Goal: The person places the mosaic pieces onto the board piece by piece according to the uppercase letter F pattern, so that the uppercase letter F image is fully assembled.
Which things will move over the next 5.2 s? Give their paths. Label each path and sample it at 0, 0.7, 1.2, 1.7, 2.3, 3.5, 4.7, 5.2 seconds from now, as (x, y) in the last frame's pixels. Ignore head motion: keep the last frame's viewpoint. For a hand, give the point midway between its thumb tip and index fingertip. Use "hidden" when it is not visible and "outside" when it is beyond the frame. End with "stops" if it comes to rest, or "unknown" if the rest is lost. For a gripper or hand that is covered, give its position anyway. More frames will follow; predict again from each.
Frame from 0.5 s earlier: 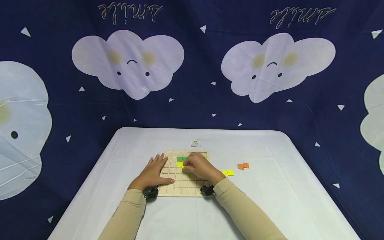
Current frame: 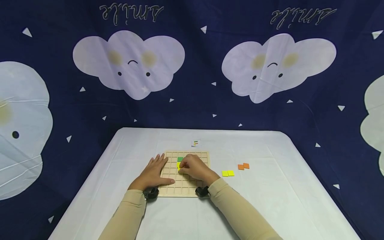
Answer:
yellow square tile: (225, 173) (225, 173) (225, 173) (225, 173) (225, 173) (225, 173) (218, 170) (206, 170)
right hand: (179, 171) (178, 172) (180, 172) (197, 168) (223, 169) (227, 174) (220, 171) (207, 172)

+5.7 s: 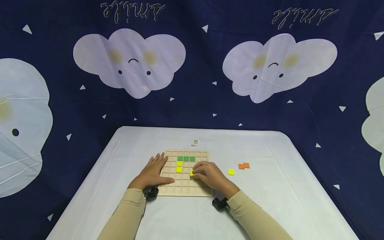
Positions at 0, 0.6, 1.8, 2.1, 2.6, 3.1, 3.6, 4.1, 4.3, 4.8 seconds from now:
yellow square tile: (192, 173) (182, 177) (178, 176) stops
right hand: (194, 175) (182, 178) (177, 178) (178, 178) (182, 175) (202, 168) (223, 165) (231, 170) stops

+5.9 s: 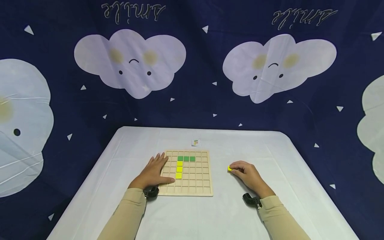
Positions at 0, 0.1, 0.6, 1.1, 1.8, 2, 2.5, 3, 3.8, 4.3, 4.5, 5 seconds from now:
yellow square tile: (230, 169) (229, 169) (221, 168) (209, 169) (189, 174) (184, 179) (178, 182) stops
right hand: (231, 170) (230, 170) (222, 169) (211, 170) (190, 175) (185, 180) (178, 183) (177, 185) (180, 183) (203, 167) (218, 163) (241, 164)

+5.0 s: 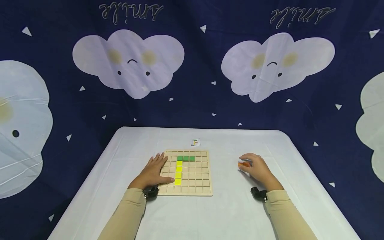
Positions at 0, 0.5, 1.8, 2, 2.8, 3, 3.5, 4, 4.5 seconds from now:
orange square tile: (241, 165) (241, 165) (232, 163) (228, 163) (204, 165) (196, 169) (187, 170) stops
right hand: (240, 163) (244, 166) (234, 164) (230, 164) (205, 168) (198, 170) (188, 171) (186, 170) (189, 169)

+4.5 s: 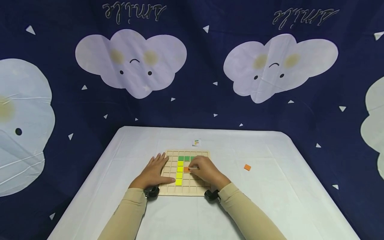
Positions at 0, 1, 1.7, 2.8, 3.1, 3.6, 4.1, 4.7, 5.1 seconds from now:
orange square tile: (247, 167) hidden (247, 167) (224, 166) (215, 166) (202, 169) (194, 170) stops
right hand: (190, 170) (245, 164) (250, 170) (226, 169) (217, 169) (203, 170) (196, 171) stops

